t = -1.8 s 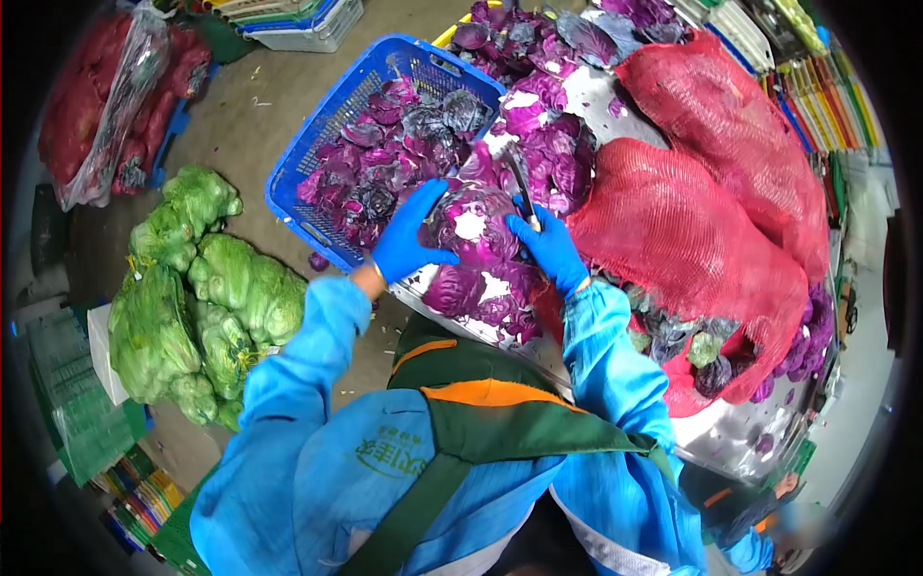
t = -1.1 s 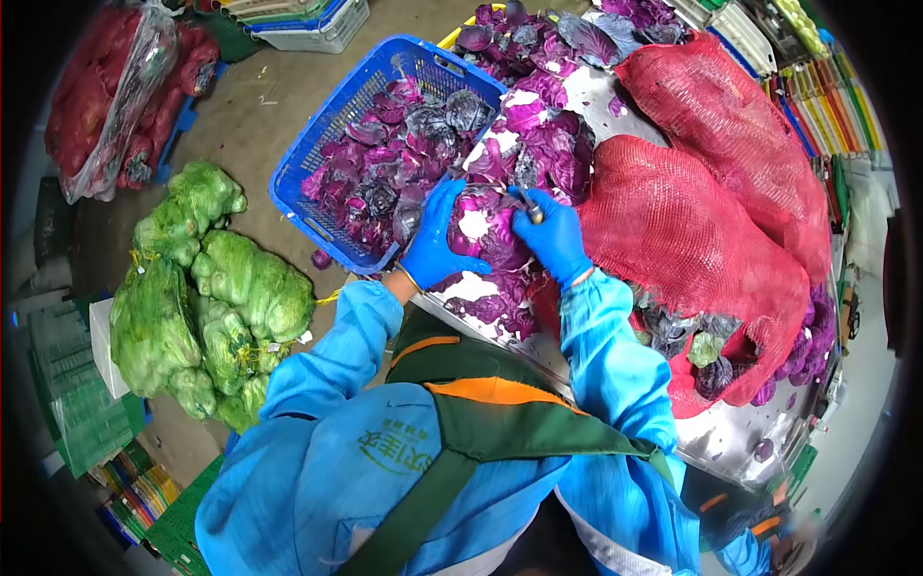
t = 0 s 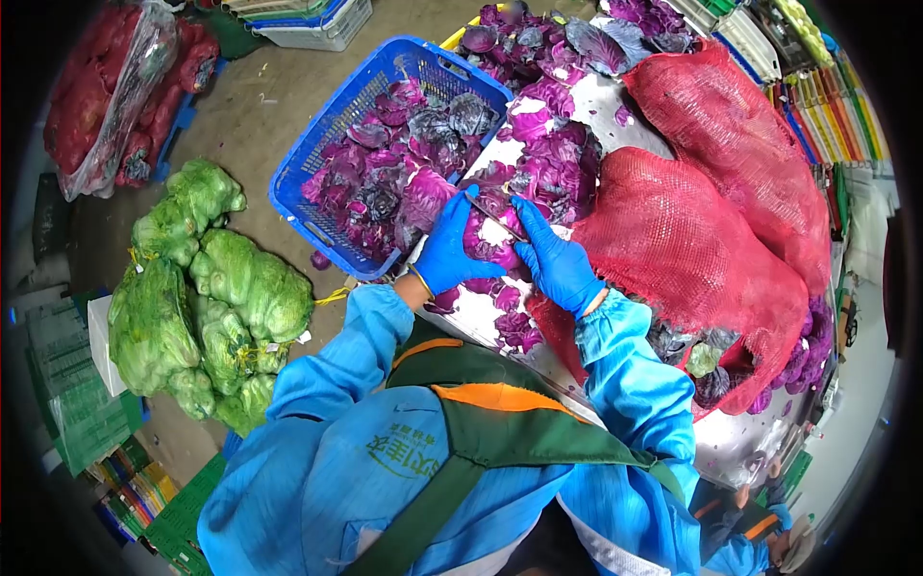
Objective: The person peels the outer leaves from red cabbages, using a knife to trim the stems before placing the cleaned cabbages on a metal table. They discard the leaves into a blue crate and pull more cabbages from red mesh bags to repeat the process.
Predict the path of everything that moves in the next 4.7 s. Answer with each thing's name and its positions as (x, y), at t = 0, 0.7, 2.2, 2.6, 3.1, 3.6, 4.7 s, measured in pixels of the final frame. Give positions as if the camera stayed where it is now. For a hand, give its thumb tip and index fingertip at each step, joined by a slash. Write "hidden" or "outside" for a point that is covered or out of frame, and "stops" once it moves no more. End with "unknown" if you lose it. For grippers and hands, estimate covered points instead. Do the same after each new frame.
curved knife with wooden handle: (500, 222) (551, 189) (537, 231) (542, 230) (576, 204) (503, 199) (548, 247)
red cabbage: (492, 236) (484, 245) (504, 253) (512, 251) (452, 216) (420, 213) (419, 220)
right hand: (522, 249)/(521, 202) (549, 201)/(563, 174) (514, 239)/(525, 258) (523, 241)/(523, 250) (547, 218)/(547, 207) (466, 232)/(472, 196) (519, 279)/(547, 215)

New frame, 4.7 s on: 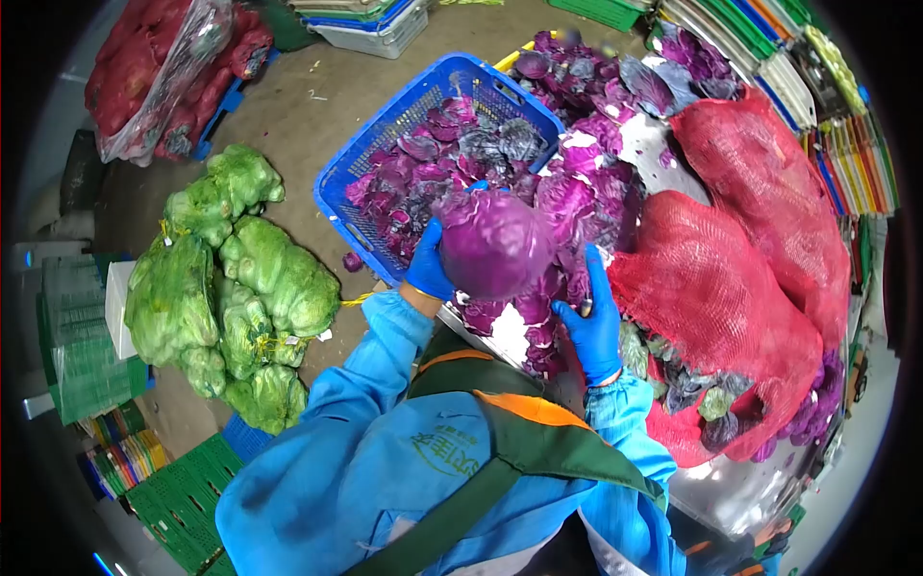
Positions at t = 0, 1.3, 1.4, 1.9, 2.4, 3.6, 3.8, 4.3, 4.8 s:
curved knife with wooden handle: (588, 281) (565, 292) (555, 302) (670, 372) (715, 444) (703, 409) (699, 444) (629, 331) (596, 251)
red cabbage: (493, 245) (504, 316) (500, 335) (532, 363) (655, 367) (780, 459) stops
red cabbage: hidden hidden hidden hidden hidden (686, 389) (684, 408) (557, 305) (540, 280)
left hand: (426, 216)/(475, 202) (480, 365)/(532, 272) (474, 373)/(537, 282) (572, 352)/(595, 370) (707, 422)/(710, 412) (685, 412)/(680, 364) (663, 430)/(674, 373) (529, 304)/(531, 252) (555, 320)/(549, 251)
right hand: (557, 308)/(591, 250) (535, 319)/(528, 272) (538, 339)/(529, 295) (645, 396)/(640, 389) (698, 462)/(709, 431) (693, 410)/(696, 390) (681, 440)/(700, 413) (590, 347)/(609, 305) (567, 249)/(570, 253)

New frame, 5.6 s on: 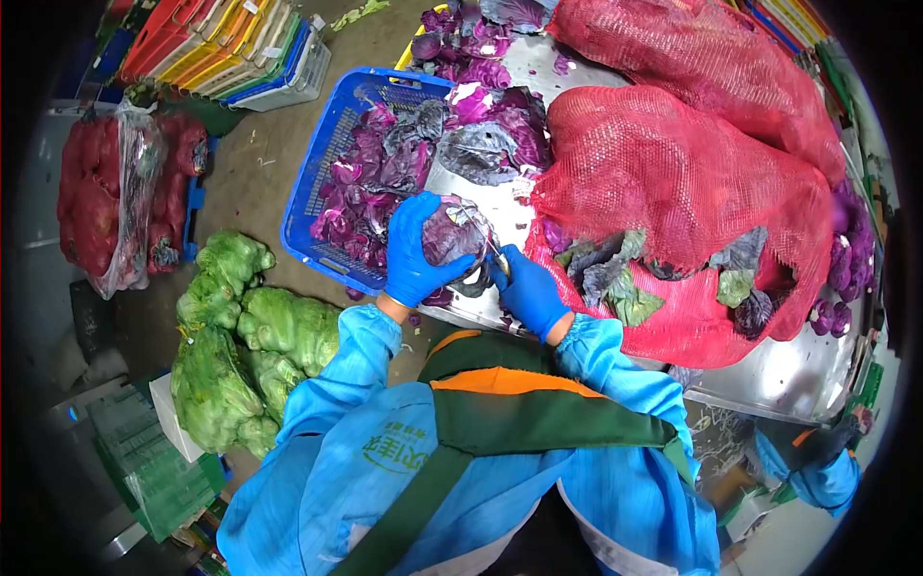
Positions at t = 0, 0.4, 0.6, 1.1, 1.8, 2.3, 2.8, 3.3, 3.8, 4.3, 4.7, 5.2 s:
curved knife with wooden handle: (496, 252) (497, 252) (495, 226) (458, 203) (468, 217) (481, 192) (454, 172) (458, 204) (477, 179) (448, 199) (464, 144) (450, 184)
red cabbage: (454, 238) (460, 235) (453, 234) (417, 236) (433, 218) (437, 206) (423, 232) (430, 227) (429, 217) (429, 214) (441, 215) (429, 217)
left hand: (466, 257)/(433, 200) (471, 255)/(446, 198) (463, 259)/(438, 202) (422, 241)/(383, 202) (441, 224)/(399, 180) (438, 197)/(405, 163) (429, 250)/(375, 214) (431, 221)/(405, 206) (434, 225)/(397, 199) (428, 224)/(400, 182) (447, 233)/(410, 184) (433, 230)/(396, 192)
right hand: (489, 271)/(494, 259) (497, 262)/(502, 257) (495, 237)/(501, 232) (457, 234)/(456, 217) (488, 244)/(487, 233) (493, 212)/(490, 202) (462, 191)/(458, 191) (467, 219)/(472, 183) (486, 193)/(488, 157) (466, 212)/(444, 173) (472, 159)/(476, 144) (460, 198)/(450, 155)

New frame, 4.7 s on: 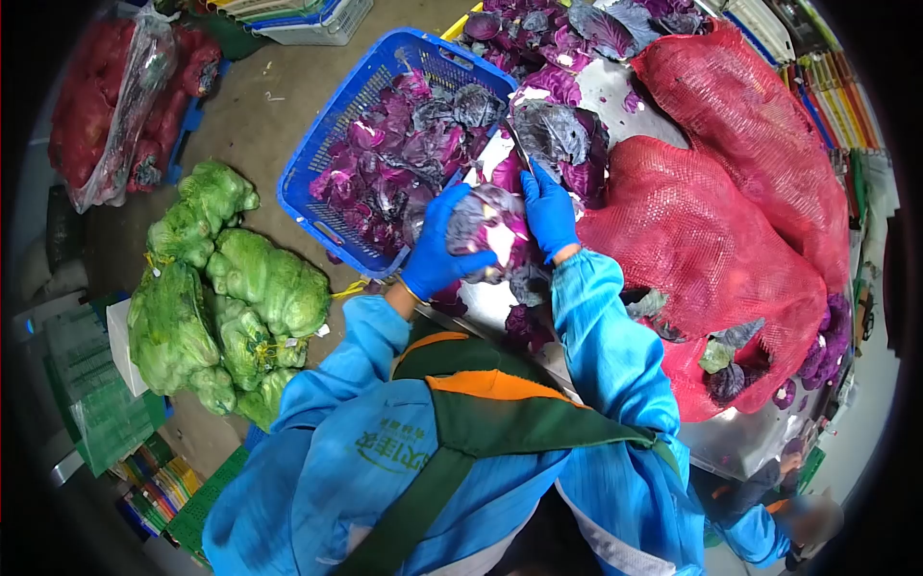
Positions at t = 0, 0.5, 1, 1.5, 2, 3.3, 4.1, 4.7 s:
curved knife with wooden handle: (522, 156) (508, 202) (486, 164) (555, 199) (480, 213) (523, 181) (495, 216) (538, 146)
red cabbage: (486, 230) (469, 226) (467, 217) (456, 220) (465, 232) (474, 221) (468, 220) (486, 224)
left hand: (487, 250)/(461, 185) (472, 243)/(438, 187) (462, 220)/(447, 171) (457, 224)/(434, 165) (480, 253)/(444, 178) (460, 257)/(459, 175) (483, 253)/(429, 180) (495, 257)/(455, 179)
right hand: (527, 175)/(533, 159) (514, 221)/(517, 172) (483, 183)/(484, 162) (539, 228)/(552, 227) (492, 236)/(497, 190) (508, 213)/(518, 190) (507, 226)/(506, 170) (529, 153)/(540, 137)

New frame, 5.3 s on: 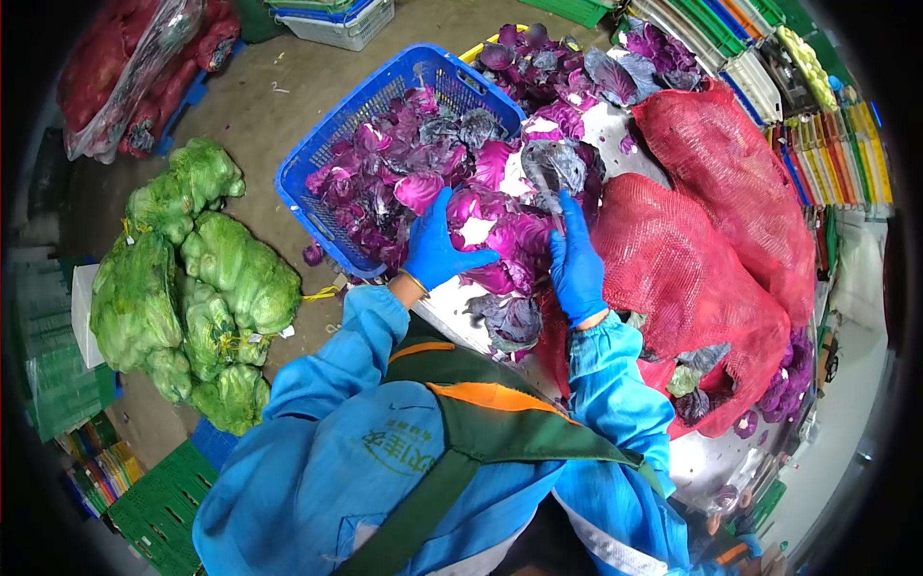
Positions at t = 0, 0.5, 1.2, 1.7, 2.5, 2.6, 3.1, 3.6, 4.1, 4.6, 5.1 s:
curved knife with wooden handle: (555, 213) (491, 209) (485, 197) (550, 181) (503, 184) (505, 184) (567, 166) (528, 202) (519, 197) (532, 199) (453, 198)
red cabbage: (477, 226) (480, 220) (478, 215) (488, 221) (492, 222) (493, 220) (488, 239) (498, 235) (490, 238) (420, 256) (442, 276)
left hand: (492, 257)/(443, 188) (494, 251)/(450, 180) (500, 243)/(445, 186) (490, 262)/(464, 184) (511, 251)/(477, 179) (513, 251)/(481, 179) (491, 279)/(475, 200) (509, 264)/(499, 197) (505, 270)/(498, 208) (418, 288)/(390, 238) (450, 309)/(434, 231)
right hand: (549, 234)/(567, 198) (503, 230)/(508, 191) (501, 212)/(504, 178) (551, 190)/(554, 190) (515, 204)/(515, 177) (513, 203)/(515, 181) (556, 183)/(566, 178) (512, 238)/(519, 218) (519, 229)/(528, 205) (520, 222)/(533, 203) (447, 231)/(452, 219)

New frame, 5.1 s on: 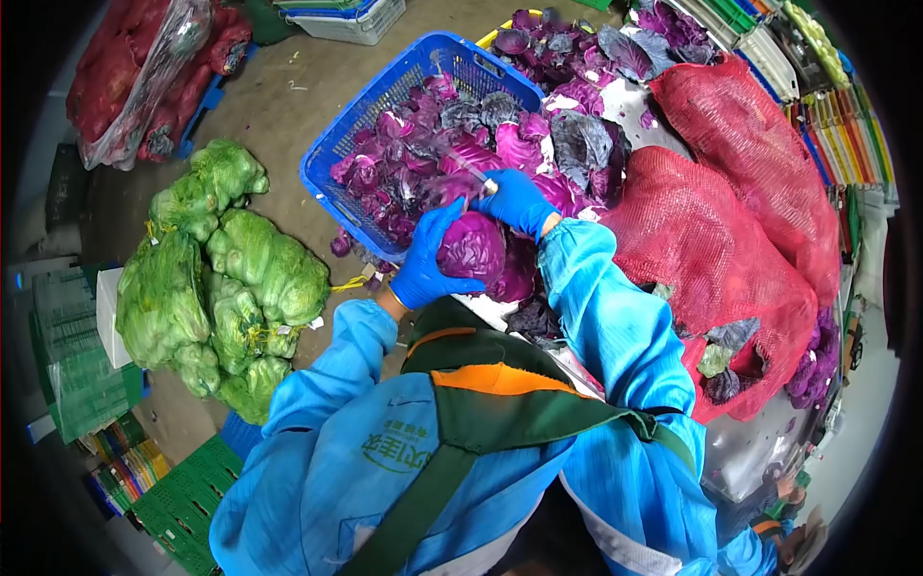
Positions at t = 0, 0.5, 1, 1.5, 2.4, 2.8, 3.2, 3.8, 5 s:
curved knife with wooden handle: (477, 174) (563, 248) (494, 163) (535, 197) (546, 208) (537, 216) (518, 217) (515, 210) (530, 231)
red cabbage: (470, 249) (434, 221) (440, 209) (497, 236) (456, 223) (498, 218) (495, 219) (497, 217) (510, 239)
left hand: (479, 283)/(460, 205) (435, 239)/(410, 189) (442, 240)/(414, 167) (501, 261)/(479, 189) (440, 240)/(436, 195) (508, 236)/(475, 182) (507, 238)/(470, 182) (507, 238)/(470, 183) (513, 267)/(517, 198)
right hand: (474, 207)/(478, 195) (545, 272)/(584, 219) (470, 197)/(477, 166) (529, 228)/(527, 207) (531, 216)/(520, 198) (547, 230)/(539, 212) (526, 247)/(538, 212) (525, 241)/(539, 208) (539, 250)/(550, 208)

